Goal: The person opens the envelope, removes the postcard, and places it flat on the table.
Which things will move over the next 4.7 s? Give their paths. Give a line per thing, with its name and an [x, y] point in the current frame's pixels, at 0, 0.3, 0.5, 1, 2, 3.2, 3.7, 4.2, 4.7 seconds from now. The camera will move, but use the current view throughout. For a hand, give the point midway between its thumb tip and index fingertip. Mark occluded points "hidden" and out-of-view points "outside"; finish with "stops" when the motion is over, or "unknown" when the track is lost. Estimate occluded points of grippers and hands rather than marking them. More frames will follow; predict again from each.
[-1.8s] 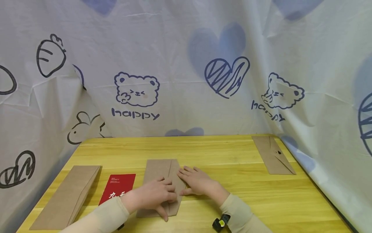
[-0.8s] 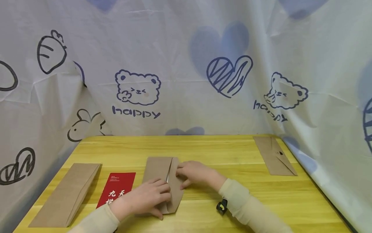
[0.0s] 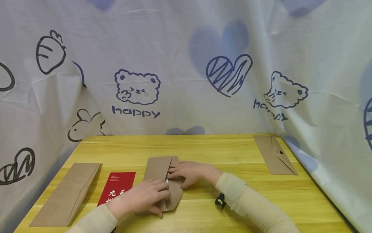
white postcard with black text: [167, 181] [168, 180] [169, 181] [172, 180] [177, 181] [178, 182] [186, 182] [196, 183] [204, 184]
right hand: [174, 179] [174, 180] [175, 179] [177, 176] [181, 172] [180, 160] [188, 160] [199, 161] [205, 163]

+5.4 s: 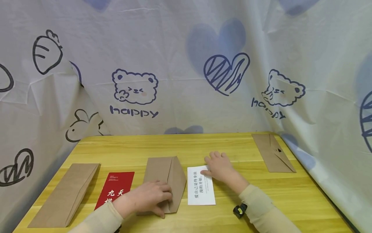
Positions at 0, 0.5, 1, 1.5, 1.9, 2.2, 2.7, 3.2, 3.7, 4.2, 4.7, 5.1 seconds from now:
brown envelope with heart seal: [273, 153] [273, 153] [273, 153] [273, 153] [273, 153] [273, 153] [273, 152] [273, 153] [266, 156] [263, 163] [260, 170] [253, 174]
left hand: [167, 205] [167, 206] [172, 193] [184, 163] [197, 151] [216, 146] [238, 149] [251, 155] [257, 164] [253, 167] [250, 174] [243, 177]
right hand: [201, 163] [201, 165] [204, 160] [224, 152] [248, 152] [265, 151] [274, 162] [274, 165] [270, 169] [266, 179] [264, 188] [258, 191]

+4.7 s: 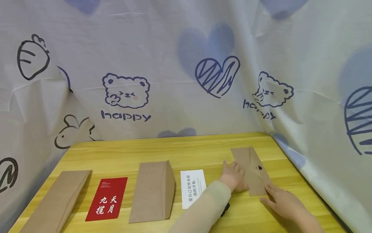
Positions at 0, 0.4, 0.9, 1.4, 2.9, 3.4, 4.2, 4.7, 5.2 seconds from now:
brown envelope with heart seal: [252, 170] [246, 174] [240, 179] [239, 182] [241, 182] stops
left hand: [243, 175] [237, 178] [232, 182] [230, 184] [230, 185] [238, 191] [261, 201] [259, 201] [258, 199]
right hand: [256, 187] [251, 191] [243, 182] [239, 181] [257, 181] stops

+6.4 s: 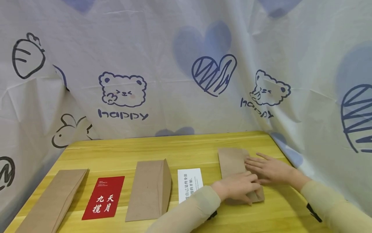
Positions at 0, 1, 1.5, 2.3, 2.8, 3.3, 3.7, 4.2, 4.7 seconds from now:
red postcard with white text: hidden hidden [244, 165] [252, 175] [255, 175] [256, 176] [256, 176] [256, 176] [261, 177]
right hand: [245, 170] [242, 171] [244, 172] [251, 172] [253, 170] [246, 159] [246, 158] [246, 158] [251, 157]

